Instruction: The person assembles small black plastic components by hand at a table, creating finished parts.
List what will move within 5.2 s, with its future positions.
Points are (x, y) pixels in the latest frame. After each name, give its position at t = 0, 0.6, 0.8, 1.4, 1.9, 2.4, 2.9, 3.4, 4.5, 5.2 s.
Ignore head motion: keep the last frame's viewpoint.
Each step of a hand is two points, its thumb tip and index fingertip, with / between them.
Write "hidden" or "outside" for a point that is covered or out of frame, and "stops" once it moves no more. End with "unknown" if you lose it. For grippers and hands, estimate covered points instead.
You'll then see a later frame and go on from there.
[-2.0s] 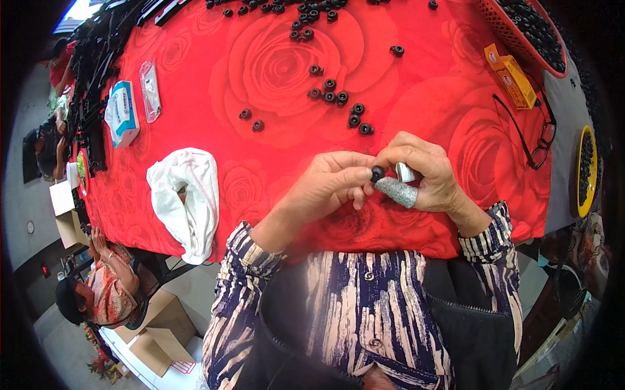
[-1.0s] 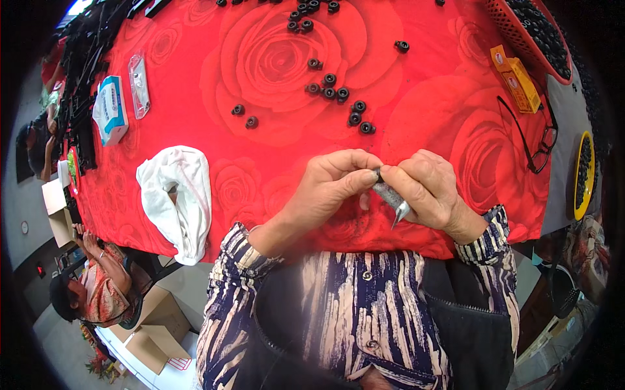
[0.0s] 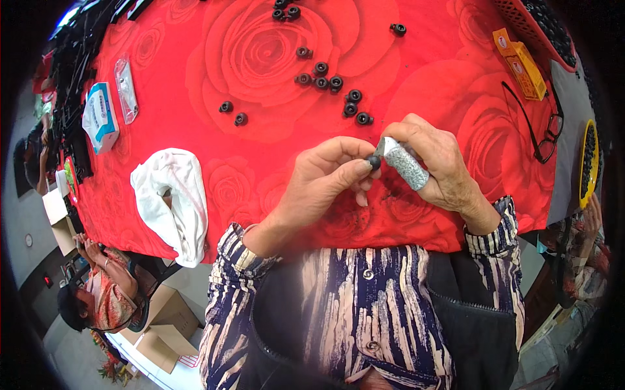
small metal trimming knife: (385, 147) (383, 153) (372, 188) (406, 196) (401, 203) (405, 223) (410, 206) (395, 155) (391, 136) (400, 129)
small round black plastic part: (374, 162) (374, 165) (359, 146) (382, 177) (380, 174) (379, 174) (376, 173) (377, 171) (250, 102) (248, 105)
small round black plastic part: (363, 119) (363, 119) (363, 119) (363, 119) (363, 119) (363, 119) (363, 119) (363, 119) (363, 119) (347, 126)
left hand: (363, 162)/(374, 155) (361, 163)/(376, 158) (340, 145)/(357, 141) (365, 171)/(385, 171) (370, 172)/(384, 169) (366, 172)/(383, 171) (370, 174)/(381, 167) (369, 172)/(380, 166) (256, 108)/(248, 102) (354, 130)/(349, 113)
right hand: (389, 162)/(389, 136) (387, 169)/(386, 146) (377, 197)/(375, 176) (382, 190)/(381, 162) (379, 194)/(378, 157) (394, 193)/(385, 171) (384, 191)/(395, 165) (393, 169)/(393, 136) (391, 149)/(397, 123) (396, 143)/(401, 116)

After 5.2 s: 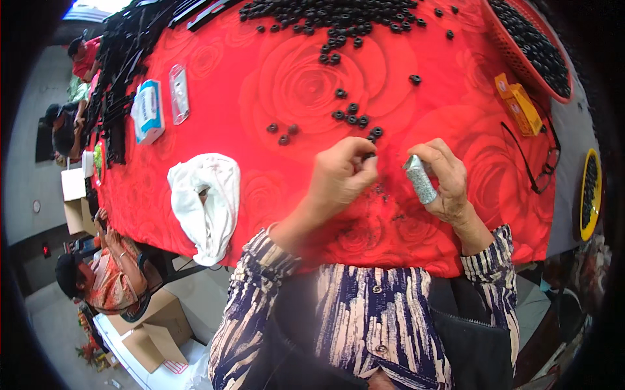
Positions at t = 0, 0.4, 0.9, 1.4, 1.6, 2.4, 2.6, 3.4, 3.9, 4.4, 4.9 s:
small metal trimming knife: (411, 162) (401, 193) (406, 211) (410, 224) (408, 233) (398, 178) (399, 178) (399, 185) (403, 204) (420, 186) (399, 180)
small round black plastic part: (369, 157) (389, 185) (391, 199) (392, 195) (389, 199) (387, 187) stops
left hand: (374, 161)/(372, 147) (381, 184)/(389, 169) (383, 199)/(394, 200) (385, 198)/(396, 195) (385, 202)/(395, 201) (381, 190)/(392, 184) (383, 192)/(393, 185) (380, 191)/(392, 188) (379, 188)/(394, 187) (382, 188)/(395, 188) (380, 188)/(391, 185)
right hand: (407, 173)/(412, 151) (394, 199)/(392, 175) (393, 211)/(389, 187) (395, 210)/(395, 186) (396, 214)/(395, 189) (399, 195)/(397, 165) (399, 195)/(398, 166) (400, 200)/(400, 176) (394, 208)/(394, 177) (402, 198)/(406, 170) (399, 195)/(399, 172)

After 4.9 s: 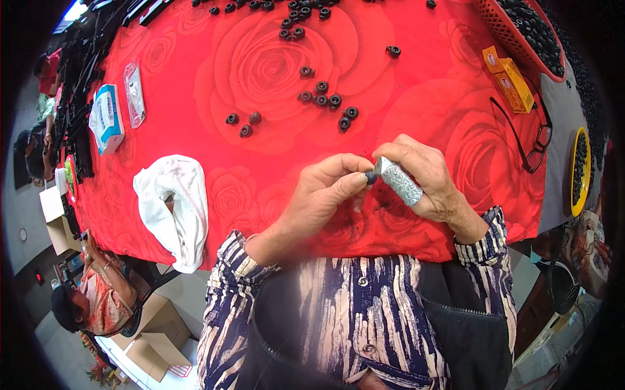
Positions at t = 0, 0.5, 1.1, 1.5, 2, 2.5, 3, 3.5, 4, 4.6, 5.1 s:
small metal trimming knife: (381, 166) (380, 166) (387, 156) (382, 153) (400, 173) (392, 190) (403, 203) (404, 209) (383, 158) (382, 163) (382, 169)
small round black plastic part: (370, 177) (370, 177) (268, 114) (248, 93) stops
small round black plastic part: (344, 124) (344, 124) (344, 124) (344, 124) (366, 164) (378, 178) (378, 187) (377, 179) (371, 170) (373, 174) (375, 179)
left hand: (360, 176)/(372, 171) (360, 176)/(371, 171) (273, 122)/(266, 116) (342, 129)/(326, 116) (351, 161)/(365, 156) (362, 175)/(377, 175) (368, 184)/(379, 186) (368, 180)/(381, 175) (365, 175)/(376, 168) (364, 178)/(376, 172) (365, 180)/(378, 175)
right hand: (382, 182)/(380, 156) (381, 184)/(380, 157) (386, 169)/(387, 148) (384, 165)/(384, 142) (379, 181)/(384, 152) (379, 190)/(376, 165) (380, 200)/(375, 174) (380, 195)/(385, 171) (386, 173)/(384, 146) (386, 179)/(384, 156) (387, 185)/(385, 162)

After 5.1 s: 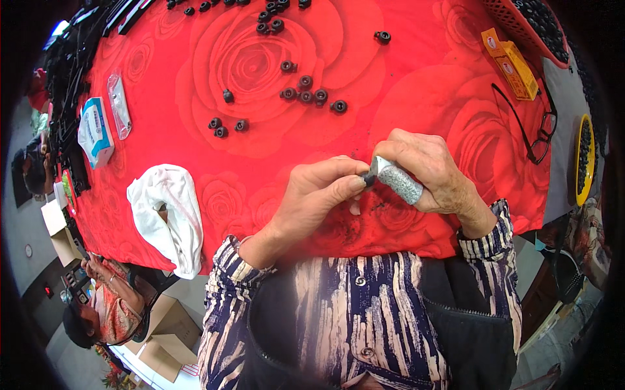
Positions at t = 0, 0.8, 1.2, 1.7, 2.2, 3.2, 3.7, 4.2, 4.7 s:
small metal trimming knife: (377, 166) (377, 161) (374, 179) (390, 201) (399, 215) (393, 166) (401, 180) (404, 201) (381, 152)
small round black plastic part: (368, 179) (365, 174) (363, 173) (372, 184) (369, 183) (244, 107) stops
small round black plastic part: (339, 106) (339, 106) (339, 106) (339, 106) (339, 106) (349, 116) (371, 169) (373, 169) (367, 165)
left hand: (358, 179)/(372, 173) (360, 179)/(370, 169) (351, 171)/(363, 162) (360, 184)/(375, 179) (357, 181)/(371, 177) (342, 122)/(343, 107) (358, 166)/(372, 159) (360, 169)/(375, 163) (357, 169)/(369, 157)
right hand: (383, 182)/(379, 159) (379, 175)/(379, 151) (381, 187)/(379, 165) (375, 196)/(370, 169) (375, 196)/(379, 178) (378, 162)/(386, 147) (378, 179)/(372, 156) (378, 186)/(383, 166) (381, 170)/(381, 136)

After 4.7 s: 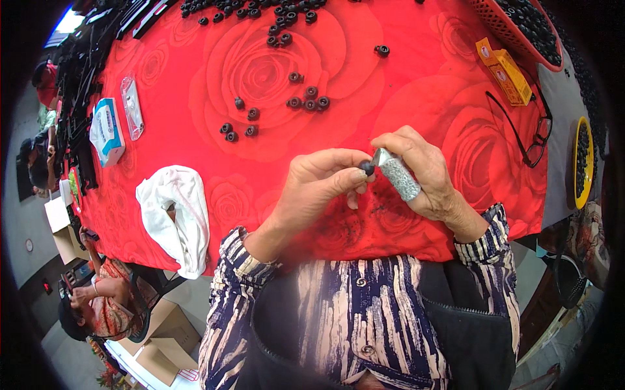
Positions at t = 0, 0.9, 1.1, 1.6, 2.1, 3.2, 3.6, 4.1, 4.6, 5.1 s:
small metal trimming knife: (380, 157) (379, 156) (376, 158) (365, 186) (394, 197) (403, 208) (394, 157) (382, 159) (381, 164) (389, 173)
small round black plastic part: (366, 168) (368, 167) (366, 168) (346, 142) (376, 178) (377, 175) (373, 175) (372, 174) (373, 178) (356, 158)
left hand: (358, 173)/(369, 162) (359, 173)/(370, 159) (359, 174)/(370, 163) (339, 153)/(352, 144) (363, 173)/(380, 170) (362, 173)/(380, 167) (359, 172)/(375, 166) (359, 171)/(374, 168) (360, 173)/(375, 170) (344, 158)/(360, 154)
right hand: (380, 174)/(380, 142) (378, 174)/(380, 144) (377, 175)/(380, 147) (373, 187)/(371, 165) (379, 192)/(376, 163) (379, 189)/(385, 175) (389, 177)/(386, 144) (383, 176)/(381, 152) (383, 182)/(381, 159) (381, 190)/(383, 168)

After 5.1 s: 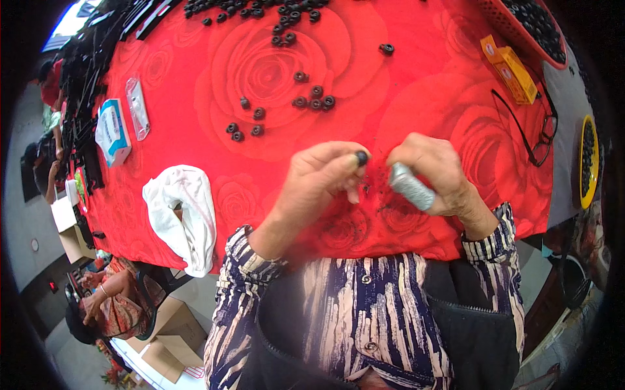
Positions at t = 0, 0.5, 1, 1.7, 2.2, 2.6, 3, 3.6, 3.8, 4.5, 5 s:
small metal trimming knife: (395, 174) (407, 206) (392, 184) (405, 181) (403, 213) (401, 164) (380, 165) (380, 171) (381, 173) (394, 201) (408, 200)
small round black plastic part: (361, 158) (381, 180) (302, 174) (222, 171) stops
small round black plastic part: (300, 102) (300, 102) (300, 102) (362, 169) (372, 186) (364, 179) (368, 180) (373, 185) (374, 186) stops
left hand: (349, 158)/(365, 154) (372, 173)/(383, 177) (261, 132)/(252, 123) (351, 167)/(363, 158) (362, 186)/(374, 179) (357, 182)/(369, 171) (357, 181)/(369, 170) (359, 183)/(374, 176) (360, 184)/(375, 176) (361, 180)/(378, 179) (363, 188)/(379, 184)
right hand: (387, 190)/(389, 168) (381, 190)/(388, 170) (378, 174)/(387, 166) (385, 179)/(382, 157) (384, 199)/(380, 179) (388, 185)/(389, 155) (384, 176)/(382, 153) (383, 183)/(382, 162) (384, 185)/(384, 165) (383, 201)/(378, 173) (386, 205)/(387, 179)

